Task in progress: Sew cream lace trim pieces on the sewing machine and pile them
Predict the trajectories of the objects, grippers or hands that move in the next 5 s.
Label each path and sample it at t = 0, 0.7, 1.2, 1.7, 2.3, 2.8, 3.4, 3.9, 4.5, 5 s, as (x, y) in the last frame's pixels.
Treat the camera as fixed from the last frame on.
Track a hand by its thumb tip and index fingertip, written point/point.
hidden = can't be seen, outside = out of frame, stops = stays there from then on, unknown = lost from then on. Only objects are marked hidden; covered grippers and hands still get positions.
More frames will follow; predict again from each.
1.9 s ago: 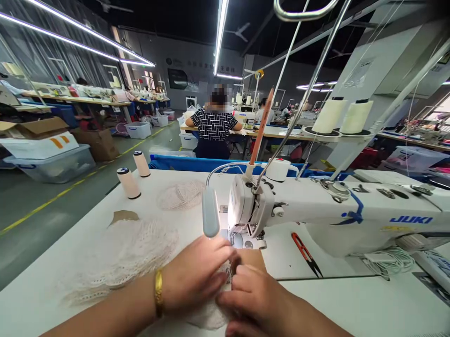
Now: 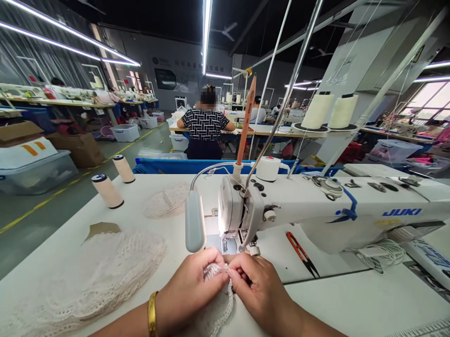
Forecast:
cream lace piece: (218, 300) (217, 302) (218, 298) (221, 281) (221, 274) (221, 271) (220, 251) (221, 258) (219, 254) (219, 253)
left hand: (226, 274)/(220, 278) (227, 268)/(227, 275) (218, 259)/(219, 262) (221, 265)/(228, 271) (219, 260)/(228, 263) (222, 267)/(227, 265) (212, 257)/(217, 259) (219, 273)/(222, 289) (219, 267)/(227, 278) (218, 269)/(224, 282)
right hand: (234, 268)/(233, 281) (232, 267)/(232, 279) (232, 260)/(230, 265) (236, 266)/(227, 270) (241, 263)/(227, 259) (239, 262)/(226, 258) (232, 252)/(232, 266) (234, 273)/(237, 290) (240, 267)/(231, 275) (243, 267)/(232, 276)

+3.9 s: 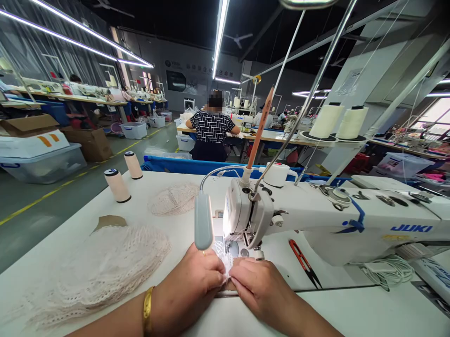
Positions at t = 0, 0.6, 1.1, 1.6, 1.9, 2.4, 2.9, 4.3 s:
cream lace piece: (223, 259) (221, 254) (222, 254) (221, 245) (221, 245) (235, 274) (233, 266) (230, 257)
left hand: (221, 273)/(223, 290) (222, 267)/(228, 280) (221, 270)/(225, 283) (219, 253)/(224, 264) (217, 254)/(216, 260) (213, 255)/(218, 263) (223, 270)/(229, 281) (220, 272)/(229, 279)
right hand: (236, 275)/(238, 293) (242, 269)/(232, 277) (244, 270)/(233, 278) (242, 263)/(228, 263) (237, 268)/(223, 266) (252, 257)/(250, 267) (247, 276)/(230, 272) (247, 274)/(228, 276)

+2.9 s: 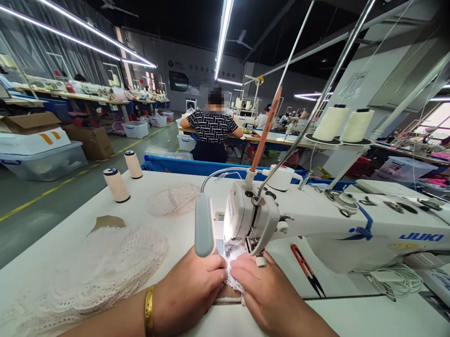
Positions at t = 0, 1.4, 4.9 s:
cream lace piece: (234, 271) (231, 262) hidden
left hand: (224, 276)/(229, 287) (220, 278)/(229, 285) (116, 287)/(112, 292)

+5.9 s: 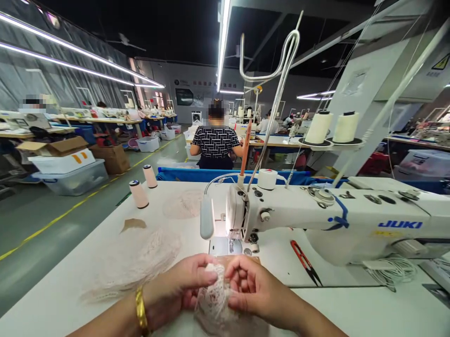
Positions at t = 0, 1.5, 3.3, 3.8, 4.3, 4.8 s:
cream lace piece: (218, 304) (232, 297) (237, 292) (235, 288) stops
left hand: (220, 275)/(217, 277) (240, 273)/(229, 275) (232, 268)/(233, 277) (233, 262)/(233, 274) (227, 268)/(233, 270) (227, 265)/(235, 263)
right hand: (225, 308)/(229, 280) (240, 271)/(239, 276) (238, 273)/(239, 273) (241, 264)/(237, 263) (242, 265)/(235, 268) (244, 257)/(233, 255)

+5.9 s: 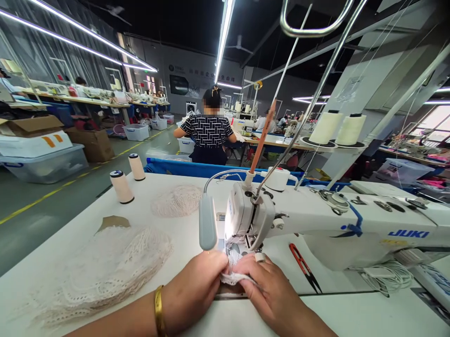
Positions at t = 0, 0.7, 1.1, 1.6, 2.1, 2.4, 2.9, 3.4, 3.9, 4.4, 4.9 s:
cream lace piece: (233, 268) (231, 263) (230, 267) (232, 264) (235, 265) (232, 255) (232, 258) (230, 256) (231, 251) (226, 247) (230, 291)
left hand: (221, 270)/(222, 282) (231, 279)/(226, 280) (234, 281)/(225, 295) (230, 282)/(231, 298) (222, 268)/(228, 275) (231, 260)/(218, 275) (226, 276)/(226, 289) (222, 274)/(228, 285) (225, 259)/(226, 268) (221, 259)/(221, 255) (220, 269)/(218, 280)
right hand: (244, 277)/(235, 281) (245, 255)/(241, 264) (241, 268)/(243, 284) (239, 281)/(248, 296) (233, 272)/(233, 260) (243, 259)/(232, 260) (247, 282)/(229, 283) (248, 280)/(231, 280) (252, 271)/(232, 265) (253, 268)/(232, 263) (251, 274)/(241, 285)

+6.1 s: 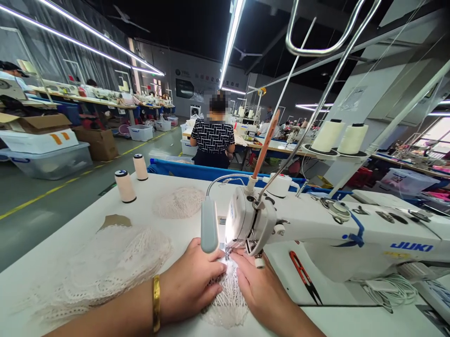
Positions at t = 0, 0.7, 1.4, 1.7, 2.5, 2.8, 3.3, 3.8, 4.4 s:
cream lace piece: (228, 296) (228, 297) (231, 281) (230, 271) (229, 254) (226, 250) (200, 279) (196, 284) (198, 290)
left hand: (217, 285)/(226, 281) (219, 286)/(220, 285) (221, 285)/(221, 295) (220, 287)/(218, 301) (221, 263)/(222, 275) (220, 257)/(223, 265) (196, 241)/(194, 247) (198, 246)/(192, 242) (197, 245)/(194, 240)
right hand: (244, 268)/(226, 254) (243, 271)/(227, 256) (246, 284)/(229, 280) (246, 293)/(227, 290) (248, 274)/(227, 261) (246, 270)/(229, 253) (231, 298)/(207, 289) (226, 296)/(211, 293) (223, 314)/(217, 313)

